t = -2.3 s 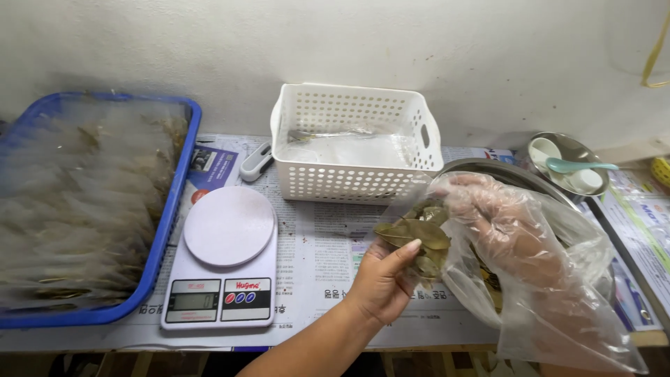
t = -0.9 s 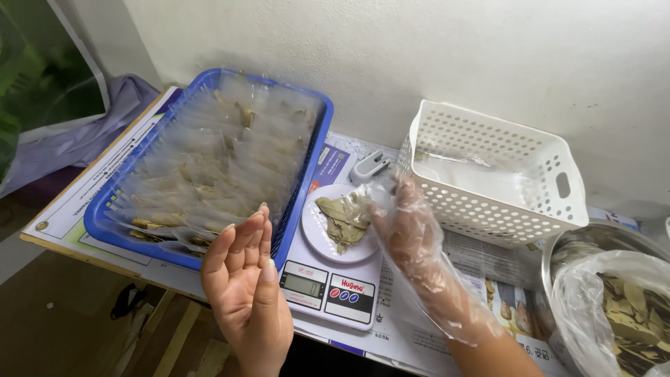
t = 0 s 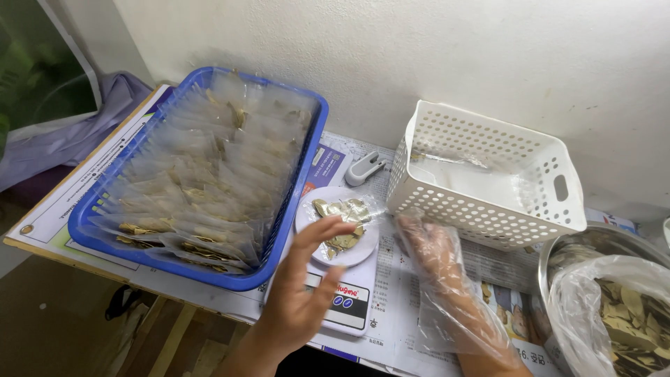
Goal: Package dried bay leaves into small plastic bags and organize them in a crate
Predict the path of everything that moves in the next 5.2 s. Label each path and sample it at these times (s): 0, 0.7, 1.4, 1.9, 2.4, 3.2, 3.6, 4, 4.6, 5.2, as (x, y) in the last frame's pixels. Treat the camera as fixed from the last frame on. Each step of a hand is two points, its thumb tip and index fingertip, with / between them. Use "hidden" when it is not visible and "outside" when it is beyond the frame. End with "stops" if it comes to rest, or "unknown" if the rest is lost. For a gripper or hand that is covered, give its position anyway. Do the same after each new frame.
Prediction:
small clear plastic bag of bay leaves: (342, 222) (366, 225) (497, 290) (526, 282) (514, 277) (385, 225) (339, 230) (339, 230) (340, 223) (332, 286)
dried bay leaf: hidden hidden hidden (614, 275) (651, 308) hidden hidden hidden hidden hidden
left hand: (336, 266)/(336, 224) (364, 255)/(314, 192) (478, 296)/(466, 272) (529, 293)/(515, 268) (518, 284)/(501, 256) (328, 271)/(289, 229) (243, 275)/(211, 243) (249, 265)/(236, 237) (361, 286)/(358, 243) (337, 297)/(321, 247)
right hand: (402, 208)/(399, 224) (415, 231)/(419, 226) (561, 296)/(540, 279) (648, 300)/(644, 293) (642, 313)/(653, 303) (413, 221)/(423, 219) (381, 212)/(397, 205) (411, 203)/(424, 240) (371, 223)/(380, 237) (358, 304)/(361, 264)

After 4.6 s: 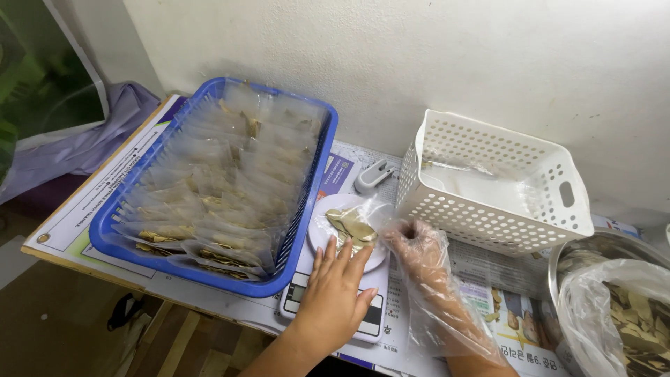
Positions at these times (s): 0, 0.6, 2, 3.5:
small clear plastic bag of bay leaves: (353, 226) (355, 286) (292, 121) hidden
left hand: (375, 288)/(371, 246) (359, 297)/(344, 248) (299, 181)/(295, 150) (317, 122)/(306, 100)
right hand: (384, 225)/(392, 239) (381, 304)/(383, 264) (325, 117)/(322, 117) (342, 100)/(341, 100)

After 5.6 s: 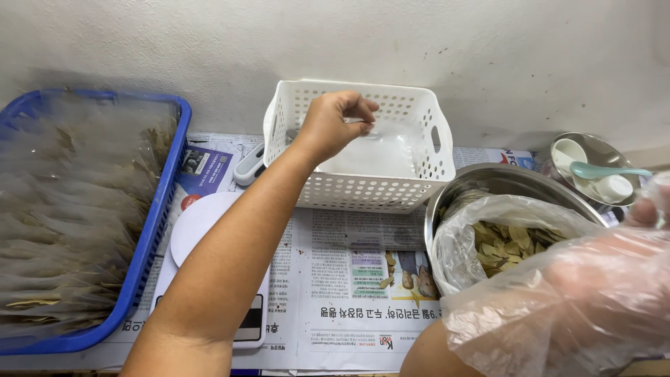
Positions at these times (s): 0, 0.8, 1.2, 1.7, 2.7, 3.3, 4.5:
small clear plastic bag for bay leaves: hidden hidden (398, 248) (405, 265) (419, 247) (429, 245) (451, 245)
handful of dried bay leaves: hidden hidden hidden hidden (528, 242) (563, 254) (452, 240)
left hand: (373, 130)/(374, 116) (391, 136)/(347, 36) (386, 239)/(380, 233) (378, 256)/(363, 236) (420, 233)/(394, 218) (430, 233)/(403, 211) (428, 245)/(424, 226)
right hand: (626, 211)/(627, 203) (404, 154)/(403, 168) (401, 252)/(464, 220) (439, 274)/(440, 278) (545, 250)/(543, 257) (568, 260)/(563, 249) (502, 246)/(471, 235)

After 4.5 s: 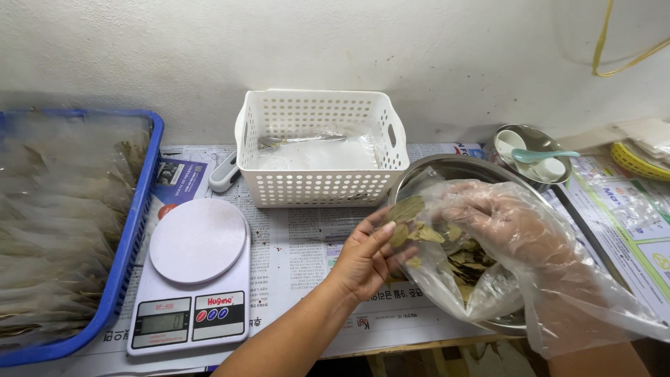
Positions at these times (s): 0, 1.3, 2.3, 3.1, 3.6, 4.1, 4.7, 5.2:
small clear plastic bag for bay leaves: (412, 224) (393, 225) (398, 231) (403, 237) (394, 237) (392, 231) stops
handful of dried bay leaves: (412, 220) (393, 217) (398, 223) hidden hidden hidden hidden hidden
handful of dried bay leaves: hidden (460, 223) (446, 188) (412, 229) hidden hidden hidden hidden
left hand: (394, 227)/(389, 212) (377, 221)/(373, 215) (387, 227)/(387, 220) (379, 218)/(385, 204) (385, 227)/(377, 207) (384, 224)/(373, 216) stops
right hand: (450, 216)/(428, 214) (465, 230)/(474, 215) (446, 206)/(447, 183) (431, 223)/(429, 218) (475, 217)/(472, 207) (478, 233)/(475, 223) (475, 196)/(479, 198) (430, 192)/(420, 202)

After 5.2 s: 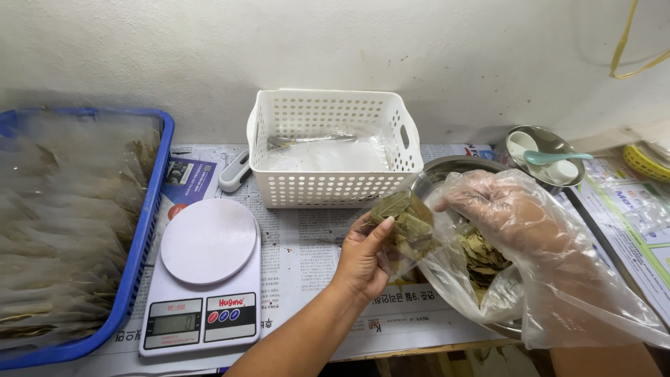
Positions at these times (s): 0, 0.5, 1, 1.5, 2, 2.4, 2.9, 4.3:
small clear plastic bag for bay leaves: (405, 228) (400, 227) (250, 245) (169, 248) (169, 248) (169, 248) (169, 248) (143, 186)
left hand: (390, 221)/(382, 211) (376, 212)/(392, 204) (235, 255)/(199, 223) outside outside outside (182, 284)/(186, 245) (70, 242)/(27, 183)
right hand: (441, 192)/(430, 202) (446, 219)/(436, 207) (300, 212)/(304, 178) (221, 213)/(254, 196) (292, 211)/(315, 234) (287, 211)/(295, 243) (225, 224)/(255, 240) (255, 170)/(226, 185)

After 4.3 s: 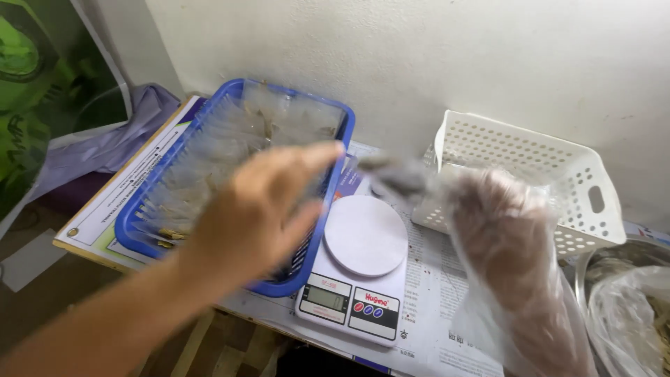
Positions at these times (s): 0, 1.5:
small clear plastic bag for bay leaves: (396, 178) (316, 117)
left hand: (322, 205)/(331, 152) (311, 137)/(312, 100)
right hand: (471, 190)/(450, 197) (338, 113)/(339, 118)

